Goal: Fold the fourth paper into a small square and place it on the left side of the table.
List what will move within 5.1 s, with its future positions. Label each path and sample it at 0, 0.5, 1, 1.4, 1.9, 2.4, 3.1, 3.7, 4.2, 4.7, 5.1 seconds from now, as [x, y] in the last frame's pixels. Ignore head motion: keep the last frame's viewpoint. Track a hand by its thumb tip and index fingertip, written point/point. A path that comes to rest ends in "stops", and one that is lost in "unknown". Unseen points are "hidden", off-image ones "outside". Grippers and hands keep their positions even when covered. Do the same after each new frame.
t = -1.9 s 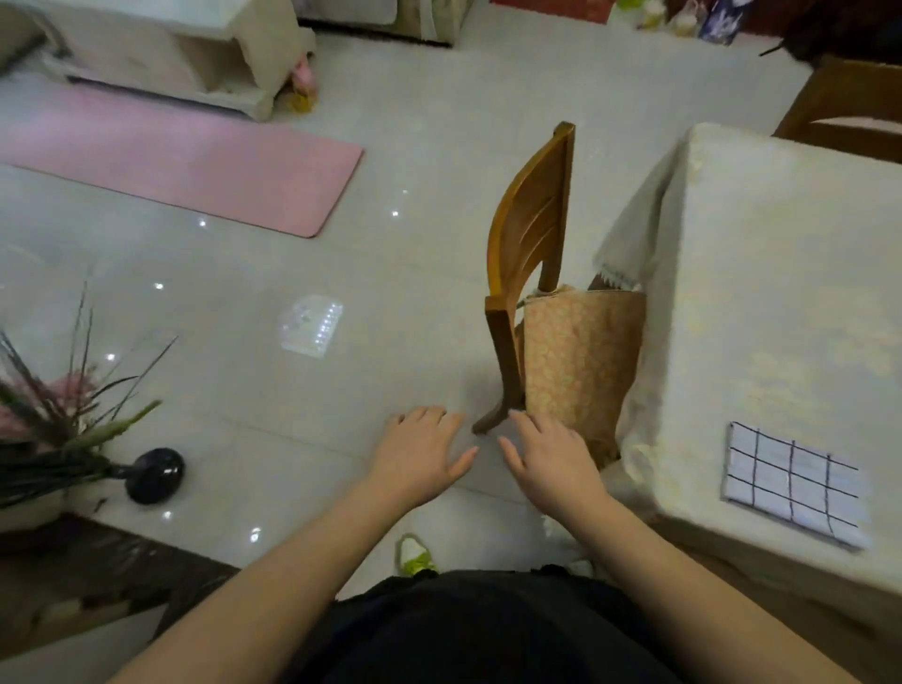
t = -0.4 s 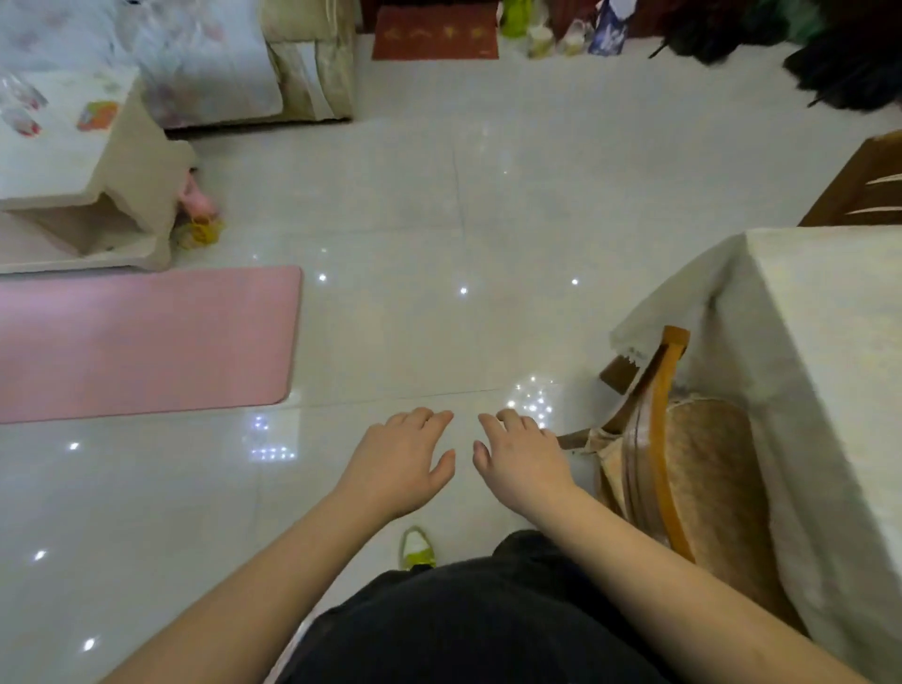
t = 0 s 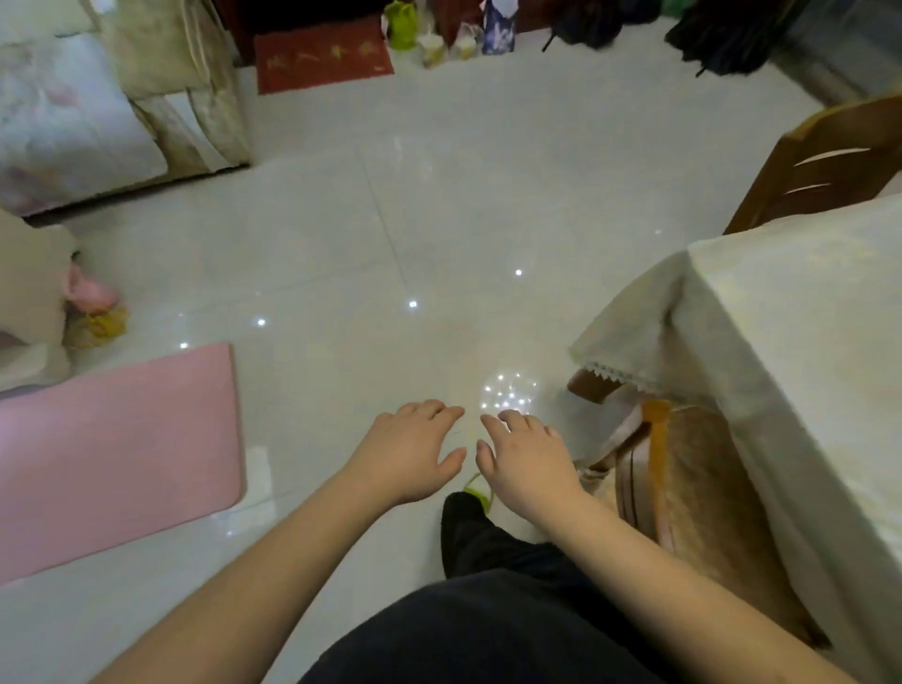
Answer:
left hand: [465, 440]/[463, 396] [521, 265]/[522, 242] [531, 130]/[532, 125] [590, 62]/[591, 76] [680, 34]/[691, 28] outside/[745, 5] outside outside outside outside outside
right hand: [479, 439]/[483, 410] [549, 270]/[555, 257] [555, 137]/[566, 135] [603, 90]/[613, 96] [695, 42]/[707, 43] [744, 13]/[756, 17] outside/[890, 4] outside outside outside outside

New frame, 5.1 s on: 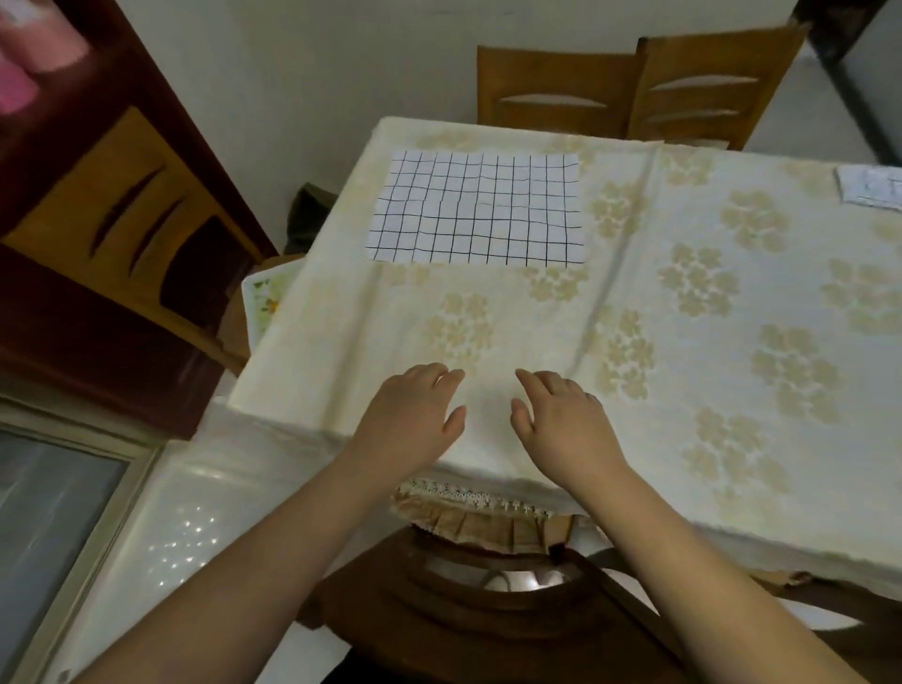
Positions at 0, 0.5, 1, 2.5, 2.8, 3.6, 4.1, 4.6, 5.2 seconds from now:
white cloth with black grid pattern: [478, 206] [478, 206] [478, 206] [470, 208] [439, 235] [399, 300] [412, 313] [423, 321] [425, 318]
left hand: [461, 404]/[457, 367] [379, 386]/[395, 353] [253, 351]/[282, 319] [338, 259]/[355, 248] [331, 278]/[351, 264] [297, 321]/[327, 306] [338, 291]/[354, 274] [325, 271]/[326, 264] [317, 257]/[317, 263]
right hand: [516, 399]/[521, 366] [431, 389]/[450, 371] [302, 359]/[340, 346] [404, 269]/[420, 266] [371, 316]/[387, 316] [349, 335]/[370, 331] [478, 332]/[503, 328] [503, 320]/[523, 336] [518, 318]/[525, 334]

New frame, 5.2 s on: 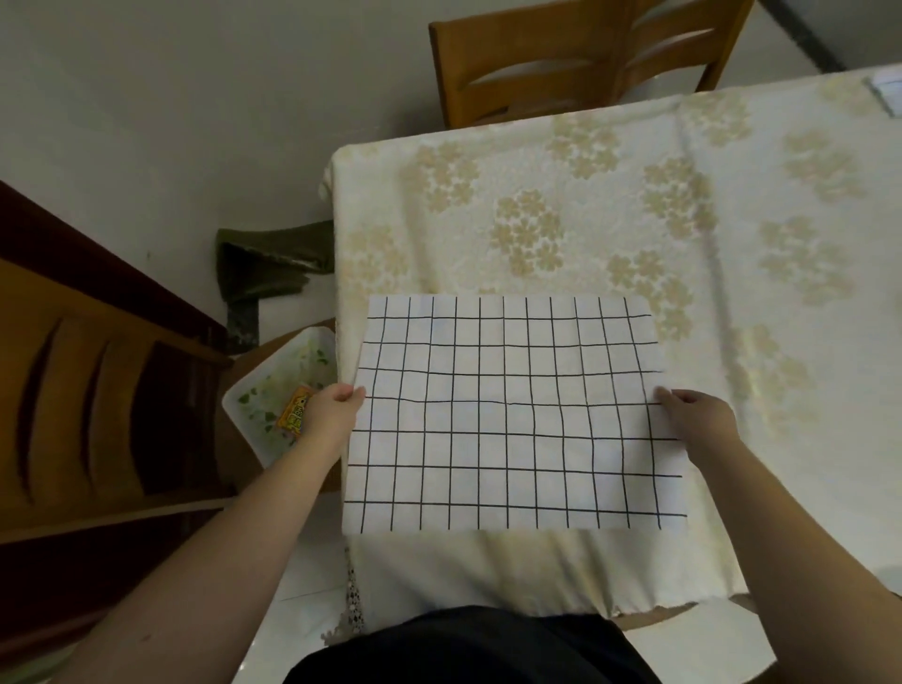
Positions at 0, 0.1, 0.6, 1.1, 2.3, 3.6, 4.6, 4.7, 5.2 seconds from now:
white cloth with black grid pattern: [512, 403] [510, 400] [498, 376] [492, 322] [465, 441] [461, 432] [451, 436] [450, 431] [485, 399]
left hand: [362, 387]/[359, 389] [358, 383]/[355, 385] [339, 347]/[344, 346] [302, 261]/[311, 269] [321, 454]/[324, 443] [390, 461]/[395, 462] [399, 458]/[405, 462] [391, 441]/[396, 444] [418, 396]/[413, 384]
right hand: [656, 387]/[660, 398] [658, 389]/[663, 399] [670, 380]/[676, 395] [728, 342]/[712, 353] [606, 521]/[600, 514] [468, 428]/[456, 434] [464, 370]/[483, 376] [469, 363]/[487, 368] [539, 327]/[543, 324]

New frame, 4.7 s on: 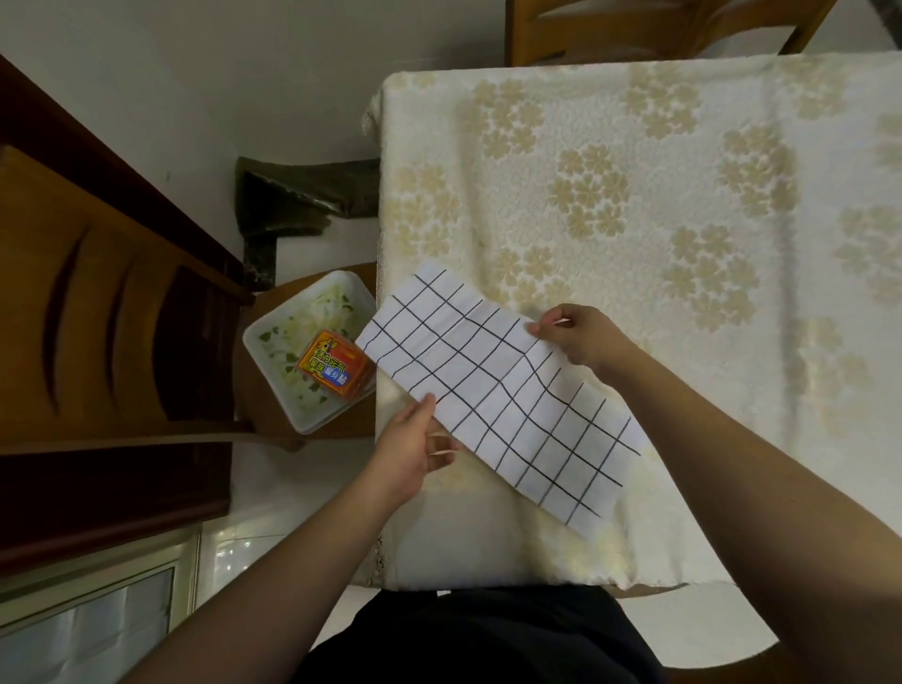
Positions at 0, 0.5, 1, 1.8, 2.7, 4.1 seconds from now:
white cloth with black grid pattern: [498, 391] [546, 362] [578, 294] [499, 440] [495, 441] [499, 403]
left hand: [435, 394]/[438, 398] [476, 351]/[468, 338] [510, 213]/[495, 176] [413, 474]/[417, 457] [424, 461]/[420, 467] [415, 428]/[441, 407]
right hand: [525, 323]/[542, 331] [617, 291]/[622, 289] [713, 277]/[721, 277] [536, 543]/[539, 523] [502, 541]/[518, 508] [532, 438]/[536, 432]

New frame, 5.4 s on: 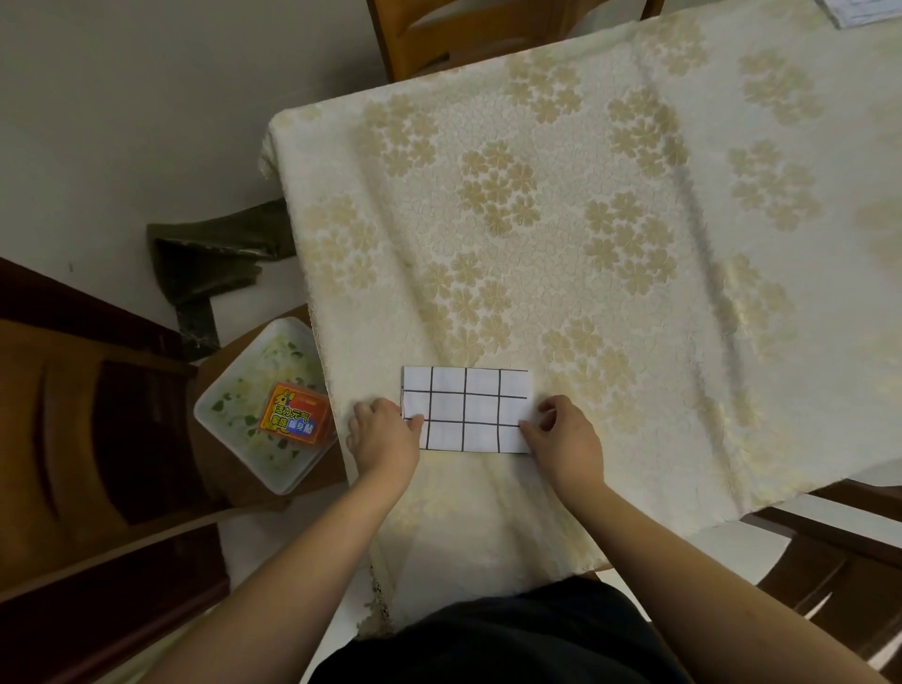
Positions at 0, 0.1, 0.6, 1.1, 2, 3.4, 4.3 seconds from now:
white cloth with black grid pattern: [465, 409] [468, 412] [470, 410] [468, 409] [455, 472] outside outside
left hand: [415, 413]/[392, 412] [418, 417]/[397, 417] [426, 400]/[406, 395] [421, 403]/[423, 380] [379, 436]/[392, 437] outside outside
right hand: [525, 421]/[541, 407] [522, 422]/[539, 402] [511, 429]/[541, 398] [510, 409]/[531, 388] [520, 448]/[526, 477] outside outside

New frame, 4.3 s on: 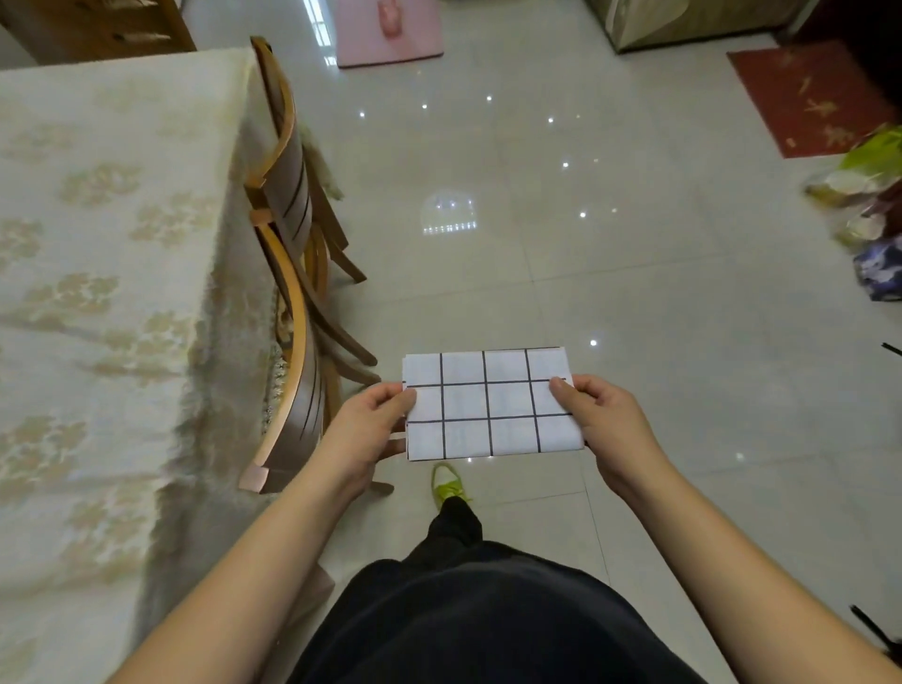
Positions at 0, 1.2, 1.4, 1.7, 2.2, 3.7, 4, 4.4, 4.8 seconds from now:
white cloth with black grid pattern: [489, 403] [532, 104] [510, 80] [455, 47] outside outside outside outside outside
left hand: [414, 392]/[423, 395] [484, 104]/[481, 108] [462, 81]/[466, 87] [410, 55]/[415, 61] [371, 11]/[374, 13] outside outside outside outside
right hand: [551, 383]/[546, 393] [574, 87]/[573, 95] [550, 62]/[550, 66] [489, 21]/[488, 29] outside outside outside outside outside

